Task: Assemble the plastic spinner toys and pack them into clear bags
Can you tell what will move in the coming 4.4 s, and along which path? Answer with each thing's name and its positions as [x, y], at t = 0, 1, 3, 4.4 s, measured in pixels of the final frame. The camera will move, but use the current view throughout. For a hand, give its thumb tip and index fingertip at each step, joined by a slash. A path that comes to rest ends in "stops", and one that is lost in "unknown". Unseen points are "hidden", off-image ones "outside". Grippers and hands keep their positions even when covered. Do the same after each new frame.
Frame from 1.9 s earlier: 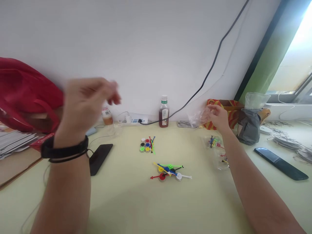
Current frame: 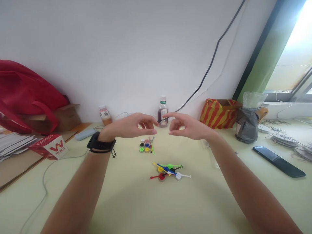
clear plastic bag: [163, 133] [163, 133] hidden [151, 139]
green spinner arrow: [170, 166] [170, 166] [170, 166] [173, 161]
left hand: [157, 133]/[159, 130] [155, 137]/[159, 132] [173, 144]/[183, 141] [156, 147]/[157, 138]
right hand: [171, 134]/[162, 118] [174, 126]/[176, 126] [184, 169]/[159, 149] [180, 161]/[181, 160]

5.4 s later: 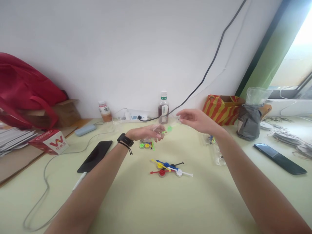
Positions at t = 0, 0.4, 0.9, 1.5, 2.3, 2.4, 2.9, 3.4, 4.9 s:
clear plastic bag: [157, 133] [153, 137] [153, 139] [152, 139] [153, 139] [153, 139] [158, 137] [161, 134] [165, 142]
green spinner arrow: [169, 129] [162, 135] [152, 142] [151, 142] [151, 142] [151, 142] [156, 141] [160, 138] [166, 145]
black spinner arrow: [173, 166] [173, 166] [180, 152] [189, 156] [187, 132] [188, 123] [168, 134] [162, 135] [166, 141]
blue spinner arrow: [167, 165] [167, 165] [167, 165] [167, 165] [167, 165] [167, 165] [167, 165] [167, 165] [186, 122]
left hand: [161, 138]/[167, 133] [161, 139]/[166, 137] [162, 133]/[167, 137] [159, 126]/[167, 138] [158, 124]/[166, 140] [159, 124]/[166, 140] [162, 124]/[170, 136] [164, 118]/[174, 131] [173, 149]/[171, 139]
right hand: [180, 121]/[177, 118] [182, 164]/[182, 160] [184, 152]/[184, 151] [189, 152]/[188, 151] [192, 130]/[192, 132] [193, 122]/[193, 125] [173, 129]/[174, 131] [179, 125]/[177, 126] [191, 118]/[190, 120]

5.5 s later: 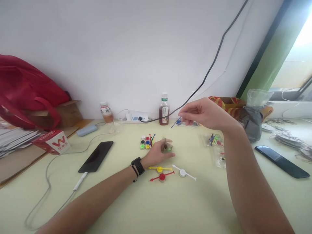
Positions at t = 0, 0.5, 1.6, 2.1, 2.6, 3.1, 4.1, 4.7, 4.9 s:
blue spinner arrow: [178, 122] [174, 126] [171, 147] [174, 146] [174, 146] [174, 145] [172, 143] stops
yellow spinner arrow: [160, 170] [160, 170] [160, 170] [152, 168] [159, 140] [174, 122] [165, 145] [164, 143] [163, 142]
red spinner arrow: [162, 176] [162, 176] [162, 176] [162, 176] [162, 176] [162, 176] [162, 176] [160, 173] [158, 170]
left hand: [176, 154]/[173, 142] [175, 153]/[174, 144] [174, 154]/[172, 147] [172, 155]/[174, 146] [173, 149]/[171, 144] [175, 152]/[174, 145] [174, 149]/[171, 145] [172, 145]/[170, 142] [171, 145]/[170, 140]
right hand: [180, 116]/[181, 121] [178, 121]/[179, 123] [167, 143]/[166, 146] [163, 170]/[157, 170] [164, 141]/[161, 143] [180, 121]/[176, 122] [175, 130]/[174, 131] [171, 173]/[170, 173] [165, 176]/[171, 171]

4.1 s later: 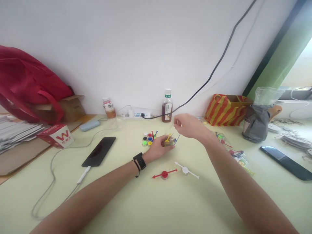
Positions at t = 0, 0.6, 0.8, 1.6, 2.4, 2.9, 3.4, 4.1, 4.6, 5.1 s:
clear plastic bag: [170, 140] [169, 139] [167, 138] [170, 144] [172, 141] [174, 139] [175, 142] [168, 137] [177, 128] [178, 132]
green spinner arrow: hidden hidden hidden hidden hidden hidden [175, 152] [166, 147] [178, 133] hidden
black spinner arrow: [164, 142] hidden hidden hidden hidden hidden [172, 150] [164, 143] hidden hidden
blue spinner arrow: [175, 140] [174, 139] [173, 138] hidden [177, 143] [178, 142] [180, 149] [173, 142] [181, 133] [181, 140]
yellow spinner arrow: [167, 142] [166, 140] [165, 139] hidden [169, 143] [169, 143] [170, 147] [163, 142] [173, 125] [171, 133]
red spinner arrow: [165, 174] [162, 170] [160, 167] [163, 143] [180, 131] [180, 139] [181, 143] [173, 138] [180, 130] [180, 136]
left hand: [177, 147]/[174, 142] [174, 142]/[173, 139] [174, 142]/[172, 137] [175, 148]/[173, 145] [177, 149]/[176, 144] [179, 146]/[177, 140] [172, 131]/[171, 125] [166, 122]/[164, 126] [149, 118]/[160, 114] [181, 149]/[178, 127]
right hand: [178, 127]/[177, 128] [173, 170]/[173, 170] [168, 173]/[174, 168] [173, 143]/[173, 150] [185, 126]/[180, 126] [183, 134]/[177, 130] [184, 131]/[175, 130] [180, 127]/[173, 125] [185, 117]/[176, 116] [187, 109]/[178, 108]

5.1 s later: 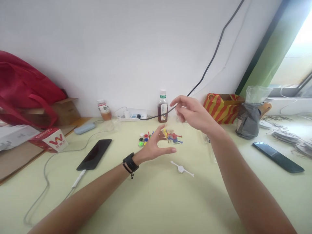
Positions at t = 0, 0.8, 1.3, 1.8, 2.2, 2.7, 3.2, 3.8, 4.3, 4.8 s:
clear plastic bag: [172, 133] [160, 146] [163, 156] [162, 154] [162, 157] [161, 155] [165, 155] [163, 155] [160, 151] [161, 152]
blue spinner arrow: [175, 140] [162, 148] [164, 157] [164, 157] [163, 158] [163, 158] [165, 158] [164, 160] [161, 154] [162, 154]
yellow spinner arrow: [165, 133] [155, 143] [158, 150] [158, 151] [156, 156] [157, 153] [161, 152] [161, 152] [158, 148] [164, 153]
red spinner arrow: [174, 136] [161, 143] hidden hidden hidden hidden hidden hidden hidden hidden
white spinner arrow: [180, 169] [178, 166] [176, 150] [164, 152] [164, 157] [163, 154] hidden hidden hidden hidden
left hand: [175, 149]/[172, 128] [166, 153]/[166, 147] [166, 153]/[166, 154] [168, 159]/[167, 154] [169, 163]/[169, 155] [167, 163]/[166, 151] [168, 163]/[166, 161] [168, 163]/[165, 162] [166, 156]/[163, 155] [167, 158]/[168, 149]
right hand: [179, 110]/[171, 109] [181, 169]/[182, 171] [179, 143]/[175, 139] [168, 134]/[162, 129] [169, 135]/[169, 138] [168, 137]/[167, 143] [169, 143]/[164, 145] [164, 147]/[164, 152] [165, 138]/[165, 141] [173, 147]/[171, 152]

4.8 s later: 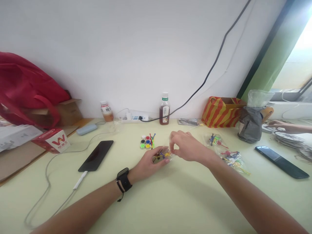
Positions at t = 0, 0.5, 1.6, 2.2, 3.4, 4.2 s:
clear plastic bag: [164, 154] [166, 152] [161, 162] [167, 174] [166, 174] [170, 173]
green spinner arrow: hidden [168, 160] [158, 170] [163, 184] [164, 188] [168, 187]
black spinner arrow: hidden [159, 157] [155, 164] [160, 176] [161, 177] [166, 176]
blue spinner arrow: [165, 156] [166, 156] [162, 167] [169, 182] [168, 183] [173, 182]
yellow spinner arrow: [167, 155] [164, 151] [160, 162] [164, 175] [164, 175] [169, 173]
red spinner arrow: hidden [168, 152] [166, 163] [171, 175] [170, 176] [174, 174]
left hand: [170, 160]/[171, 151] [158, 145]/[164, 141] [162, 145]/[165, 146] [166, 152]/[167, 157] [160, 149]/[160, 147] [163, 152]/[161, 144]
right hand: [175, 150]/[174, 154] [175, 138]/[176, 143] [171, 161]/[172, 158] [173, 168]/[179, 171] [179, 152]/[181, 149] [177, 151]/[177, 153]

